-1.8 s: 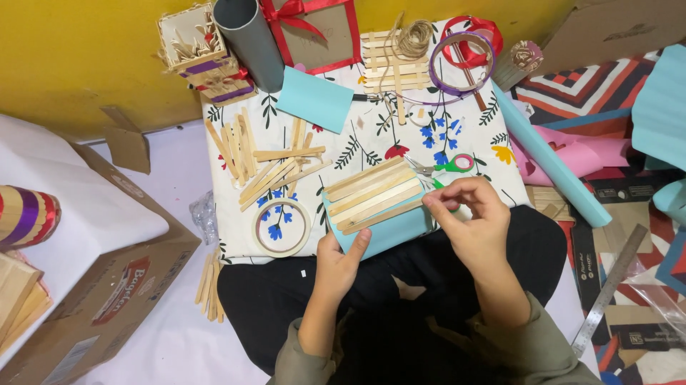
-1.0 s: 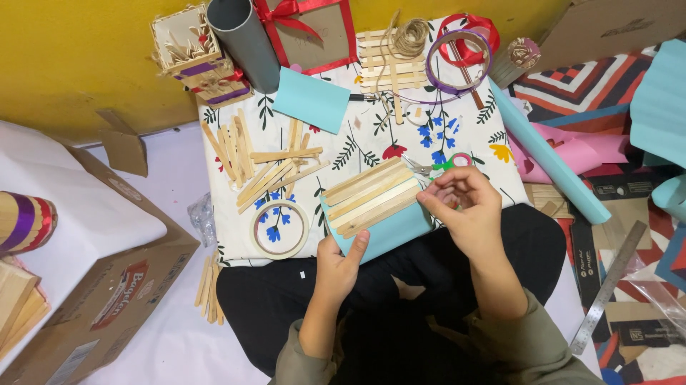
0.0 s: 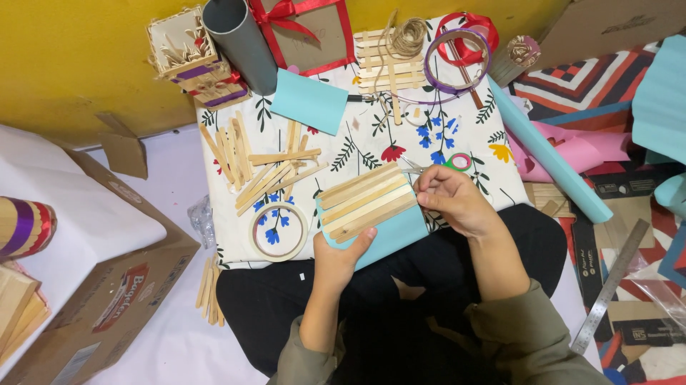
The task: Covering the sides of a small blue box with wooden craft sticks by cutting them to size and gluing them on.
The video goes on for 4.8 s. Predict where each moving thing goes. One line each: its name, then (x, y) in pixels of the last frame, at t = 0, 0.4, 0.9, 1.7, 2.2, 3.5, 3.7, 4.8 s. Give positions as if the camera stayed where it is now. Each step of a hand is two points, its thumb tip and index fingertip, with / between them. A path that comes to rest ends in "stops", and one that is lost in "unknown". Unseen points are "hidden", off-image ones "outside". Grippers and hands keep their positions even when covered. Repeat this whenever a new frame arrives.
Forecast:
blue box partly covered with craft sticks: (372, 216) (371, 216) (372, 217) (373, 229) (376, 202) (365, 165) stops
wooden craft stick: (373, 219) (372, 220) (374, 218) (379, 238) (389, 226) (373, 188) (375, 187) (376, 179)
wooden craft stick: hidden hidden hidden hidden hidden (401, 197) (404, 196) (379, 190)
left hand: (376, 233)/(361, 219) (376, 233)/(360, 220) (359, 220)/(355, 215) (342, 226)/(356, 237) (353, 220)/(355, 250) (345, 216)/(330, 192) (352, 215)/(333, 189) (356, 202)/(352, 194)
right hand: (417, 199)/(424, 190) (417, 200)/(423, 193) (416, 196)/(421, 188) (415, 220)/(429, 213) (424, 190)/(433, 198) (443, 186)/(441, 177) (428, 199)/(430, 186) (416, 176)/(420, 174)

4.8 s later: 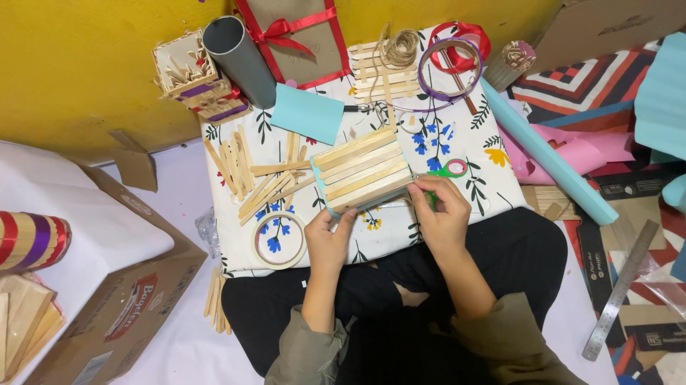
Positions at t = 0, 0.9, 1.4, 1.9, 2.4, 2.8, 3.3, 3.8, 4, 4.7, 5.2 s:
blue box partly covered with craft sticks: (362, 172) (362, 173) (354, 156) (340, 169) stops
wooden craft stick: (371, 189) (370, 190) (357, 163) (349, 188) stops
wooden craft stick: (375, 200) (375, 200) (384, 209) (391, 211) (385, 224) (380, 217) (372, 240) (365, 282) (368, 289) (379, 296) (381, 295)
left hand: (353, 212)/(349, 204) (353, 213)/(350, 203) (339, 179)/(332, 168) (333, 212)/(296, 185) (405, 325)/(410, 319) (398, 303)/(403, 297) (384, 288)/(385, 276) (362, 284)/(365, 275) (368, 301)/(367, 287) (388, 298)/(382, 293) (391, 295)/(381, 296)
right hand: (409, 185)/(413, 184) (409, 186)/(413, 183) (408, 209)/(408, 206) (432, 192)/(433, 184) (405, 222)/(405, 218) (400, 222)/(404, 219) (401, 237)/(394, 229) (396, 277)/(397, 278) (403, 283)/(405, 272) (398, 289)/(417, 289) (397, 286)/(415, 283)

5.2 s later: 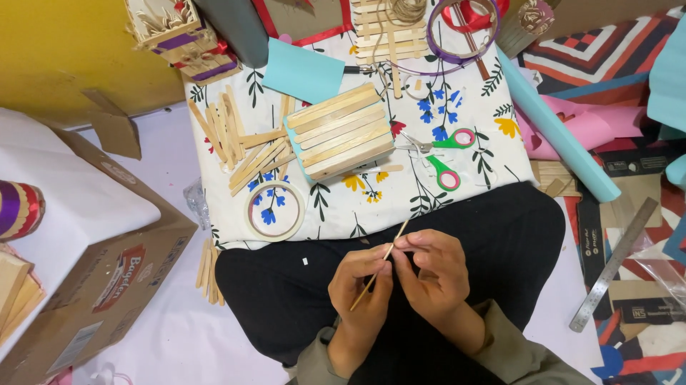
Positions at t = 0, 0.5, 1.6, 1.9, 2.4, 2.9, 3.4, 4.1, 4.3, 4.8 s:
wooden craft stick: (379, 265) (373, 258) (368, 259) (368, 260) (367, 257) (367, 257) (373, 252) (367, 226) (353, 217) (370, 233)
white tape backing strip: hidden hidden hidden hidden hidden hidden hidden (365, 247) (398, 326) hidden
left hand: (390, 265)/(380, 265) (380, 260)/(373, 259) (378, 259)/(370, 256) (378, 259)/(371, 256) (377, 257)/(371, 254) (378, 257)/(371, 254) (377, 254)/(370, 254) (347, 244)/(360, 222) (323, 234)/(344, 214) (330, 240)/(360, 226)
right hand: (396, 256)/(417, 253) (386, 262)/(403, 253) (389, 240)/(400, 237) (388, 248)/(401, 240) (383, 245)/(398, 240) (388, 247)/(406, 237) (406, 235)/(418, 228) (386, 267)/(393, 273) (404, 305)/(414, 305) (403, 221)/(402, 214)

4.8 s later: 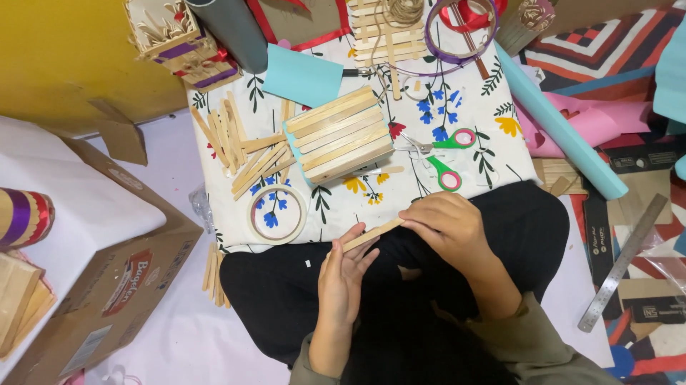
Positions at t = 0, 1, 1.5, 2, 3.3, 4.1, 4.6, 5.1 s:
blue box partly covered with craft sticks: (339, 136) (330, 124) (328, 121) (326, 122) (328, 123) (329, 123) (330, 122) (344, 149)
wooden craft stick: (349, 157) (340, 137) (339, 135) (337, 135) (338, 138) (338, 135) stops
wooden craft stick: (372, 234) (349, 148) (345, 145) (345, 148) (345, 149) (343, 145) stops
left hand: (332, 241)/(362, 227) (295, 149)/(316, 152) (297, 150)/(318, 159) (294, 147)/(316, 161) (298, 156)/(314, 149) (325, 167)/(315, 147) stops
right hand: (404, 222)/(403, 214) (392, 136)/(392, 137) (387, 128)/(390, 128) (384, 134)/(388, 136) (383, 128)/(389, 132) (383, 126)/(384, 128) (381, 124)/(383, 122) (385, 133)/(388, 115)

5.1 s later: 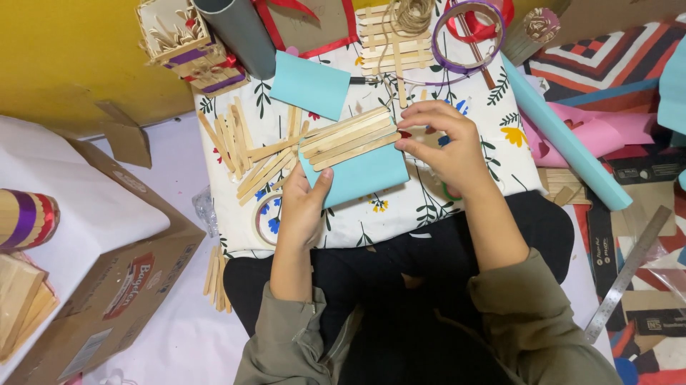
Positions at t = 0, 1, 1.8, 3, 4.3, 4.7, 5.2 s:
blue box partly covered with craft sticks: (354, 157) (355, 158) (350, 167) (351, 160) (357, 188) stops
wooden craft stick: (356, 152) (348, 142) (348, 139) (345, 128) (354, 160) stops
wooden craft stick: hidden hidden hidden hidden (377, 264) (403, 264) (456, 187)
left hand: (330, 172)/(321, 150) (324, 155)/(320, 145) (405, 301)/(405, 304) (404, 285)/(402, 289) (363, 275)/(363, 274) (395, 281)/(395, 271) (329, 247)/(326, 232)
right hand: (394, 142)/(398, 125) (381, 135)/(367, 119) (348, 205)/(341, 136) (386, 189)/(373, 101) (397, 234)/(414, 133) (417, 259)/(415, 240) (467, 161)/(470, 133)

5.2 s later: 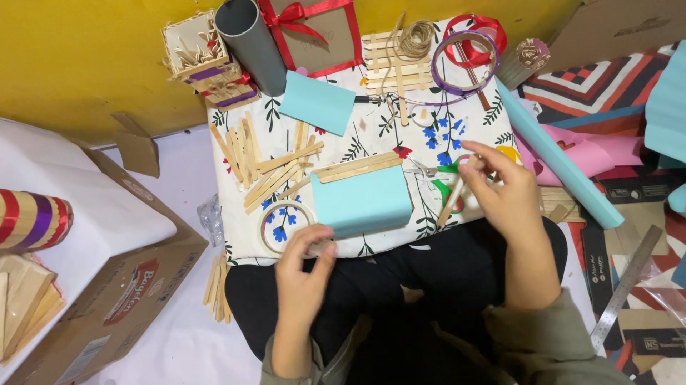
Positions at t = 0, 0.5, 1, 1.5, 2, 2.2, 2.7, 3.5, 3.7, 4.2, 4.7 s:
wooden craft stick: (453, 197) (363, 182) (361, 181) (361, 178) (360, 176) stops
left hand: (334, 250)/(331, 236) (403, 232)/(399, 196) (392, 228)/(398, 195) (336, 207)/(331, 197) (323, 187)/(314, 182) (323, 187)/(315, 182) (324, 188)/(320, 183) (322, 185)/(317, 173) (321, 185)/(316, 173) (319, 182)/(315, 170) (326, 178)/(315, 164)
right hand: (463, 173)/(465, 147) (402, 165)/(397, 163) (406, 165)/(399, 163) (404, 162)/(400, 163) (403, 164)/(398, 164) (402, 164)/(397, 166) (402, 163)/(397, 166) (398, 173)/(398, 161) (398, 173)/(398, 161) (391, 172)/(393, 160) (381, 169)/(389, 142)

